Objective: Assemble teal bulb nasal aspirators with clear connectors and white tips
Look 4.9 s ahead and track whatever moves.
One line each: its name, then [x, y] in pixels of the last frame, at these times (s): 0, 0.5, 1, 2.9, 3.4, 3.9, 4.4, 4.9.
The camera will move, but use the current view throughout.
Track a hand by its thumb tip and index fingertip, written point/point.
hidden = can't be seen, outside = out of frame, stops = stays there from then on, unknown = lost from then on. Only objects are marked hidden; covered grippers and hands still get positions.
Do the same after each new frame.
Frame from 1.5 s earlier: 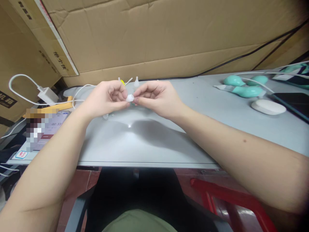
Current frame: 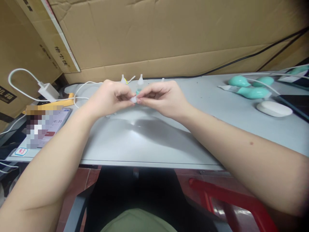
clear plastic connector: hidden hidden hidden [107, 113] [119, 107] [135, 96] stops
white pointed tip: [134, 99] [134, 100] [137, 102] [108, 123] stops
left hand: [137, 103]/[131, 103] [136, 103]/[131, 103] [138, 102]/[134, 106] [107, 114]/[98, 114] [118, 108]/[116, 109] [141, 97]/[138, 96] [139, 96]/[139, 89] [140, 97]/[141, 89]
right hand: [133, 102]/[137, 100] [134, 102]/[139, 99] [134, 103]/[140, 100] [118, 128]/[111, 119] [129, 112]/[133, 113] [137, 98]/[143, 92] [136, 96]/[140, 92] [134, 97]/[140, 93]

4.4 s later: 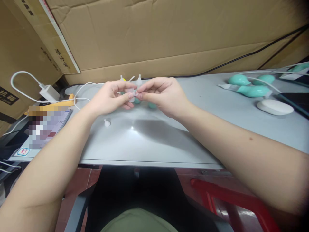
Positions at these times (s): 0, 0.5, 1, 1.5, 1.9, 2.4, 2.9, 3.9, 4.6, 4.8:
clear plastic connector: [133, 95] [134, 94] [133, 94] [134, 93] [134, 94] [135, 96] [134, 96] [134, 103] stops
left hand: [138, 96]/[138, 89] [139, 97]/[140, 89] [137, 99]/[138, 87] [139, 98]/[139, 89] [142, 98]/[139, 91] [148, 99]/[143, 95] [143, 98]/[140, 98] [137, 107]/[130, 105] [137, 108]/[131, 104] [139, 106]/[132, 105]
right hand: [134, 96]/[139, 92] [132, 97]/[138, 93] [135, 97]/[135, 93] [136, 95]/[137, 94] [133, 96]/[138, 95] [133, 97]/[140, 96] [131, 105]/[127, 92] [130, 107]/[140, 108] [134, 105]/[142, 107] [134, 104]/[142, 106]

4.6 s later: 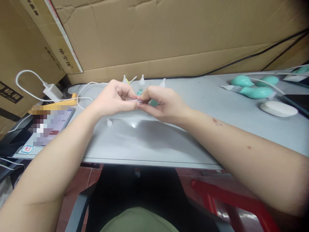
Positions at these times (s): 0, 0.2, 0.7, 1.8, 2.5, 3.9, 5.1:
teal aspirator bulb: hidden hidden [112, 102] [124, 98] [125, 97] [128, 99] [129, 100]
clear plastic connector: [138, 102] [139, 101] [138, 93] [137, 94] [137, 93] [139, 97] [139, 98]
left hand: [140, 107]/[133, 104] [142, 106]/[134, 104] [116, 109]/[106, 106] [123, 105]/[121, 104] [134, 101]/[130, 99] [133, 102]/[128, 101] [133, 103]/[132, 99]
right hand: [137, 104]/[145, 107] [136, 104]/[145, 105] [136, 95]/[145, 94] [138, 96]/[142, 93] [138, 95]/[144, 92] [135, 104]/[145, 100] [134, 105]/[145, 100]

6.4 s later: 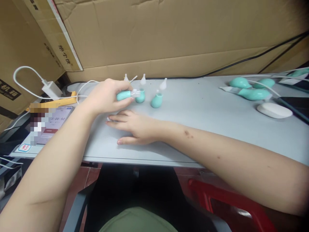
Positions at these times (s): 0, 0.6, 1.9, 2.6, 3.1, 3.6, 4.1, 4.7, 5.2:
white pointed tip: [109, 121] [138, 106] [140, 93] [141, 95] [139, 96] [140, 97] [141, 95] [142, 94] [140, 98]
left hand: [130, 99]/[129, 97] [130, 100]/[127, 98] [135, 98]/[130, 100] [136, 99]/[131, 102] [137, 100]/[128, 105] [137, 100]/[131, 105] [136, 100]/[131, 103] [135, 100]/[131, 102] [136, 102]/[129, 105]
right hand: [116, 141]/[105, 124] [136, 108]/[136, 109] [139, 96]/[141, 92] [140, 98]/[136, 94] [142, 98]/[135, 97] [141, 99]/[135, 98] [141, 98]/[138, 94] [139, 99]/[137, 95] [141, 101]/[137, 98]

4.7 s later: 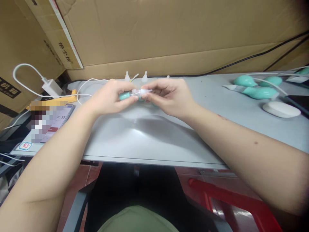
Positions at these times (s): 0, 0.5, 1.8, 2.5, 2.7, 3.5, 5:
teal aspirator bulb: [125, 96] [125, 97] [118, 91] [117, 97] [117, 98] [117, 97] hidden
clear plastic connector: [135, 93] [135, 95] [128, 89] [115, 89] [115, 90] [114, 89] hidden
white pointed tip: [144, 92] [141, 96] [138, 87] [115, 79] [113, 81] [113, 78] [113, 78]
teal aspirator bulb: [160, 96] [160, 96] [160, 96] [158, 100] [154, 96] [152, 95] [133, 93]
clear plastic connector: hidden hidden hidden [162, 91] [161, 87] [154, 84] [156, 86]
white pointed tip: hidden hidden hidden [165, 83] [168, 81] [155, 76] [166, 76]
left hand: [136, 98]/[132, 100] [138, 100]/[130, 103] [131, 94]/[132, 93] [121, 89]/[114, 88] [121, 88]/[115, 82] [87, 48]/[106, 66] [144, 94]/[138, 101]
right hand: [140, 97]/[139, 93] [143, 99]/[138, 97] [138, 98]/[133, 91] [155, 90]/[154, 79] [155, 85]/[156, 76] [152, 77]/[158, 72] [153, 76]/[155, 84]

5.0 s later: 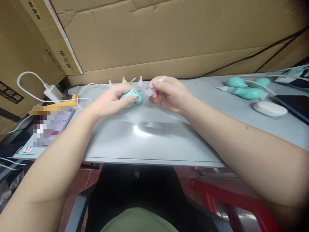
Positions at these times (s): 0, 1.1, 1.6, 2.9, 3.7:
teal aspirator bulb: [129, 97] [133, 106] [133, 106] [133, 106] hidden
clear plastic connector: [150, 90] [136, 97] [133, 92] [132, 114] [132, 118]
white pointed tip: [159, 81] [143, 94] [142, 92] [134, 121] [134, 121]
teal nasal aspirator with white tip: [140, 92] [140, 92] [140, 92] [140, 92] [146, 87]
left hand: [140, 98]/[135, 104] [141, 103]/[144, 103] [134, 96]/[131, 102] [129, 116]/[129, 116] [146, 97]/[144, 90]
right hand: [147, 81]/[150, 88] [133, 98]/[135, 98] [134, 92]/[134, 92] [136, 87]/[141, 82] [138, 85]/[150, 86]

